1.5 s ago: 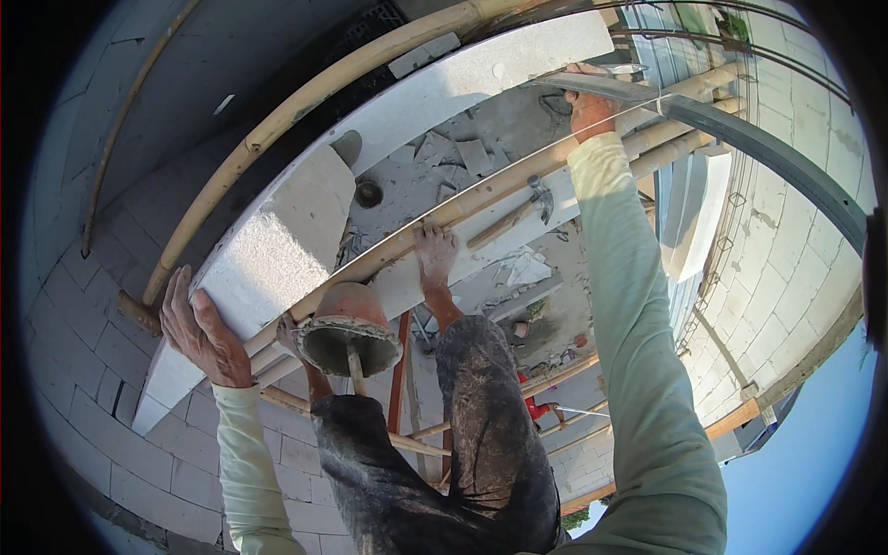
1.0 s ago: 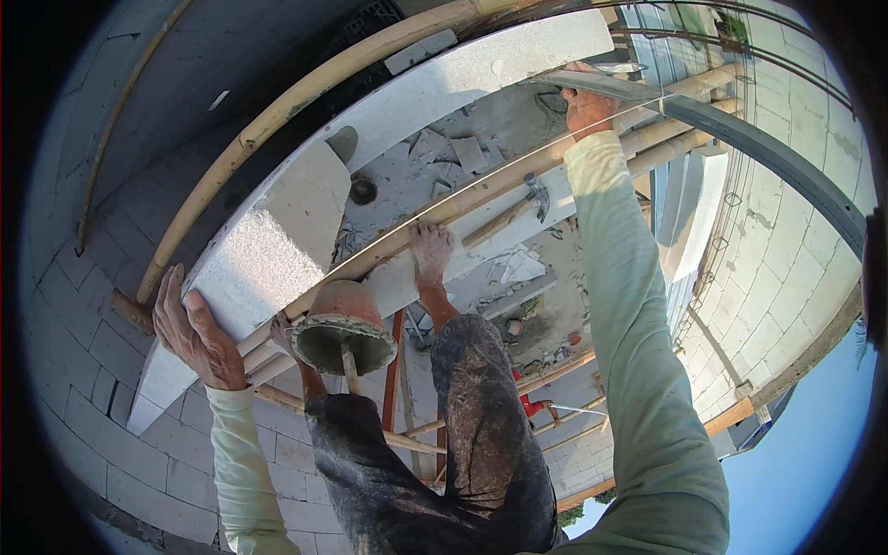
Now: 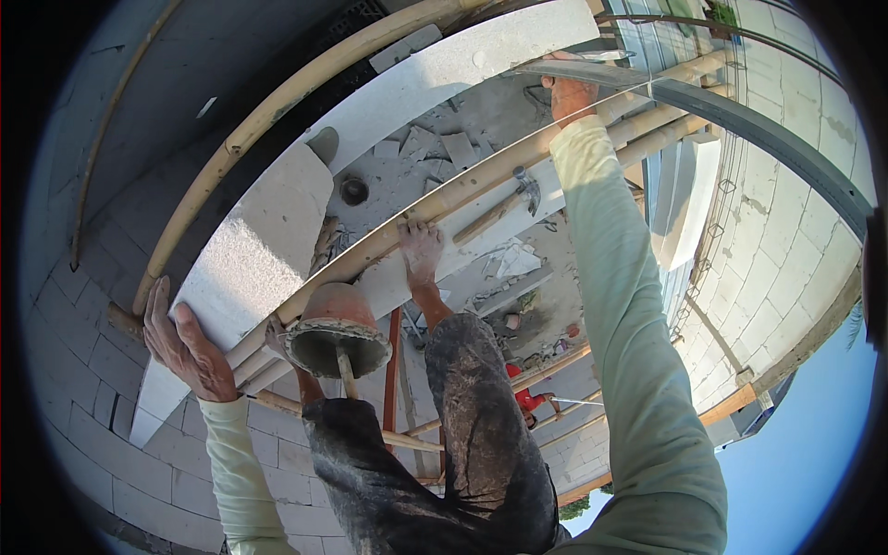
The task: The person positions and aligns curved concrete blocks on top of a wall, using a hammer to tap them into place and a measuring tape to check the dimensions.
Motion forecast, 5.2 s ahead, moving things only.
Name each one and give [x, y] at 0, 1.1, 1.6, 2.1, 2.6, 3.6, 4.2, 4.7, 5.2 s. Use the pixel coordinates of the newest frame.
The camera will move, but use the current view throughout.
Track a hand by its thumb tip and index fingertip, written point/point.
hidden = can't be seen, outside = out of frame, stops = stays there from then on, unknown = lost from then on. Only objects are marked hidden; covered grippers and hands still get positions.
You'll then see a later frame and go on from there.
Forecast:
left hand: [179, 305]/[164, 276] [178, 300]/[166, 271] [179, 305]/[168, 271] [170, 313]/[155, 284] [179, 303]/[167, 270] [191, 326]/[151, 295] [205, 314]/[167, 287] [213, 308]/[177, 282] [219, 305]/[177, 275]
right hand: [556, 46]/[550, 49] [513, 66]/[544, 57] [532, 72]/[547, 48] [502, 72]/[525, 59] [515, 66]/[546, 52] [467, 324]/[485, 299] [453, 317]/[471, 287] [422, 322]/[441, 295] [299, 259]/[378, 205]

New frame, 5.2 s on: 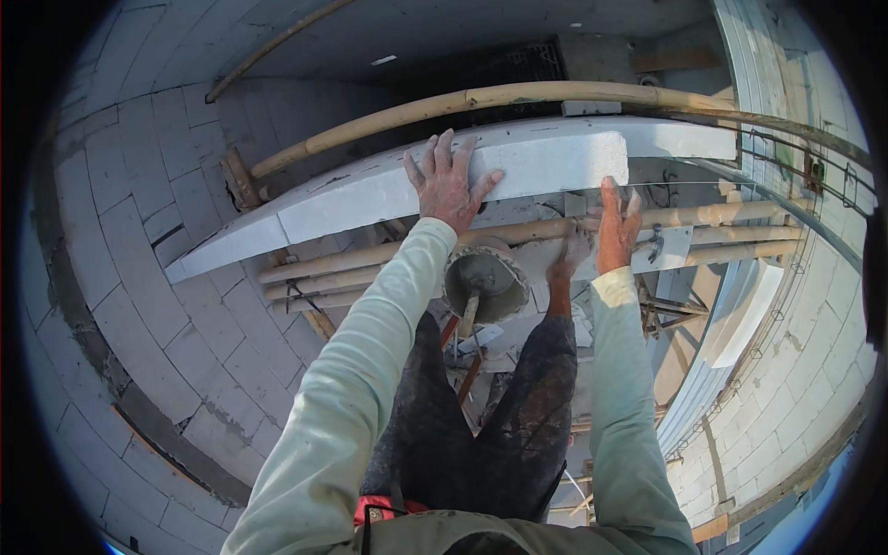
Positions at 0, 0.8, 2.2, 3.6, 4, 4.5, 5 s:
left hand: [499, 173]/[469, 136] [446, 192]/[405, 150] [300, 339]/[292, 318] [292, 319]/[290, 298] [293, 330]/[290, 304] stops
right hand: [606, 175]/[621, 183] [555, 328]/[577, 319] [583, 409]/[599, 400] [575, 409]/[586, 402] [566, 407]/[582, 398] [565, 418]/[581, 407] [578, 416]/[592, 406]

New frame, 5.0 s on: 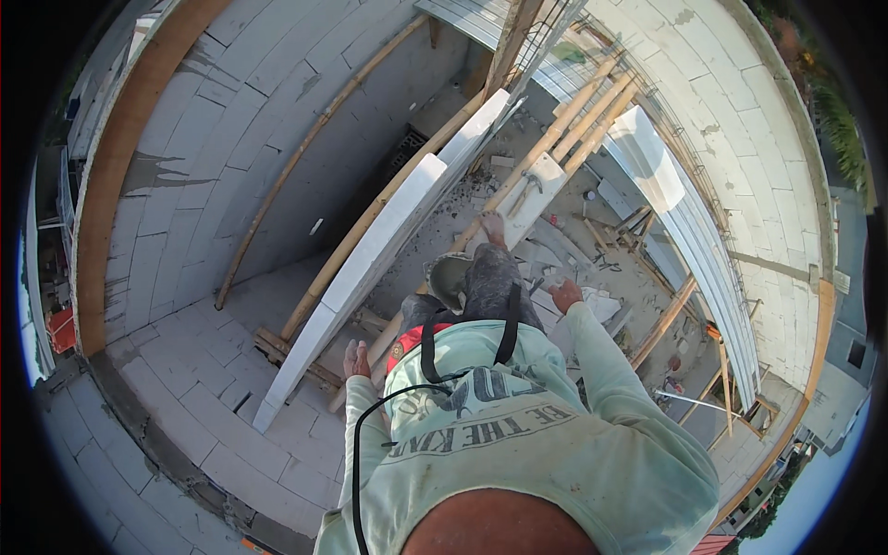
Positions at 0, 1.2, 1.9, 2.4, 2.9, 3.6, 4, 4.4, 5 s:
left hand: [361, 338]/[354, 335] [384, 356]/[375, 353] [396, 363]/[386, 362] [418, 390]/[413, 392] [435, 389]/[430, 393] [403, 421]/[397, 422] [368, 437]/[371, 439] [354, 436]/[354, 435] [337, 440]/[336, 441]
right hand: [547, 284]/[557, 277] [555, 264]/[569, 260] outside outside outside [575, 20]/[591, 3] [539, 256]/[544, 242] [538, 288]/[545, 275] [556, 305]/[562, 297]

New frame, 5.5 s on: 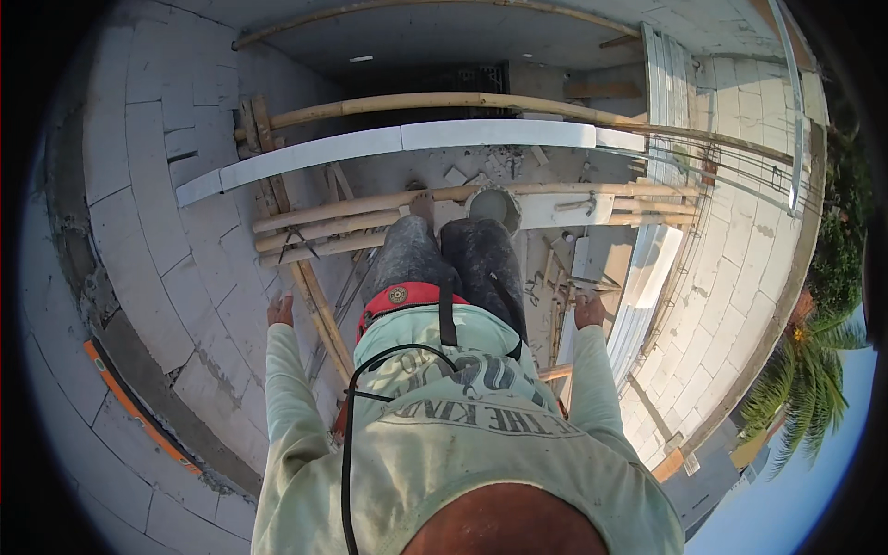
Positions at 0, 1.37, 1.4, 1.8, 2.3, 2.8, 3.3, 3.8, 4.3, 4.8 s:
left hand: [289, 290]/[280, 287] [273, 317]/[261, 316] [261, 325]/[252, 325] [274, 309]/[273, 310] [231, 246]/[232, 243] [250, 134]/[255, 126] [271, 123]/[270, 107] [269, 146]/[268, 133] [251, 162]/[249, 150] [254, 151]/[250, 133]
right hand: [578, 294]/[590, 298] [574, 232]/[577, 231] [573, 227]/[577, 226] [551, 256]/[556, 255] [468, 290]/[477, 294] [412, 313]/[415, 316] [385, 310]/[383, 315] [422, 300]/[421, 305] [452, 314]/[449, 319] [424, 316]/[432, 316]

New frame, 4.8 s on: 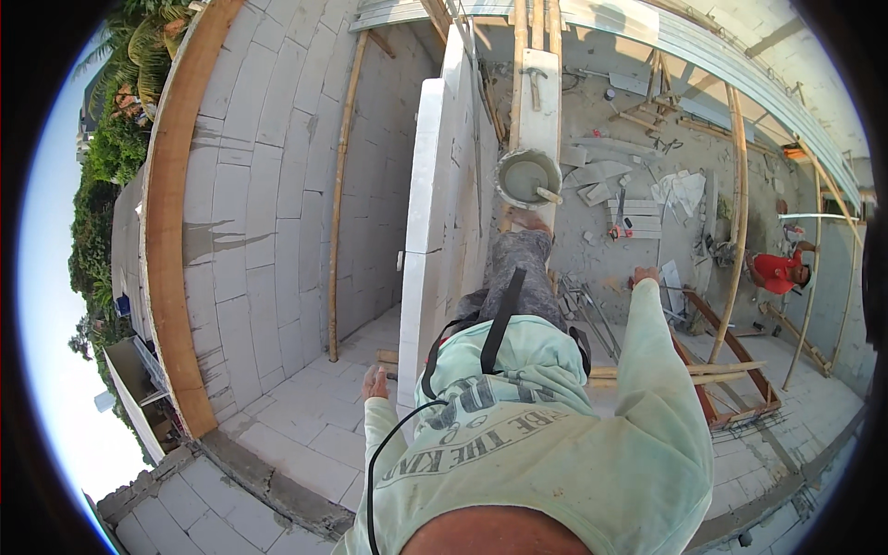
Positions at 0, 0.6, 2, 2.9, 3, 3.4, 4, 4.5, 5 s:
left hand: [382, 365]/[374, 363] [409, 370]/[402, 369] [408, 358]/[402, 355] [408, 353]/[405, 349] [399, 365]/[396, 363] [405, 359]/[401, 356] [396, 357]/[392, 354] [392, 352]/[386, 349] [391, 351]/[385, 347]
right hand: [634, 280]/[639, 272] [647, 273]/[654, 273] [631, 283]/[634, 283] [625, 282]/[628, 282] [611, 271]/[611, 272] [624, 285]/[624, 284] [614, 279]/[620, 283] stops

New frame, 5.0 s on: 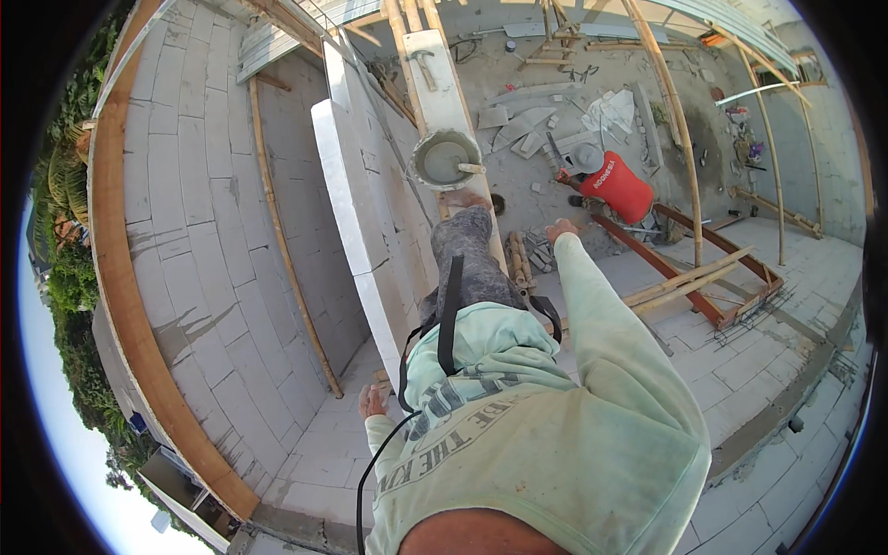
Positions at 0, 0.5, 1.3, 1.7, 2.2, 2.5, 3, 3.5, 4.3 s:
left hand: [372, 382]/[367, 380] [373, 379]/[368, 377] [375, 377]/[369, 376] [373, 372]/[366, 371] [376, 371]/[370, 369] [376, 374]/[369, 372] [376, 370]/[368, 370] [388, 348]/[380, 351] [384, 346]/[374, 347]
right hand: [546, 225]/[556, 223] [552, 225]/[561, 225] [561, 221]/[568, 223] [563, 224]/[572, 226] [564, 224]/[573, 225] [563, 220]/[572, 221] [583, 162]/[597, 161] [574, 142]/[585, 127] [524, 189]/[522, 174]

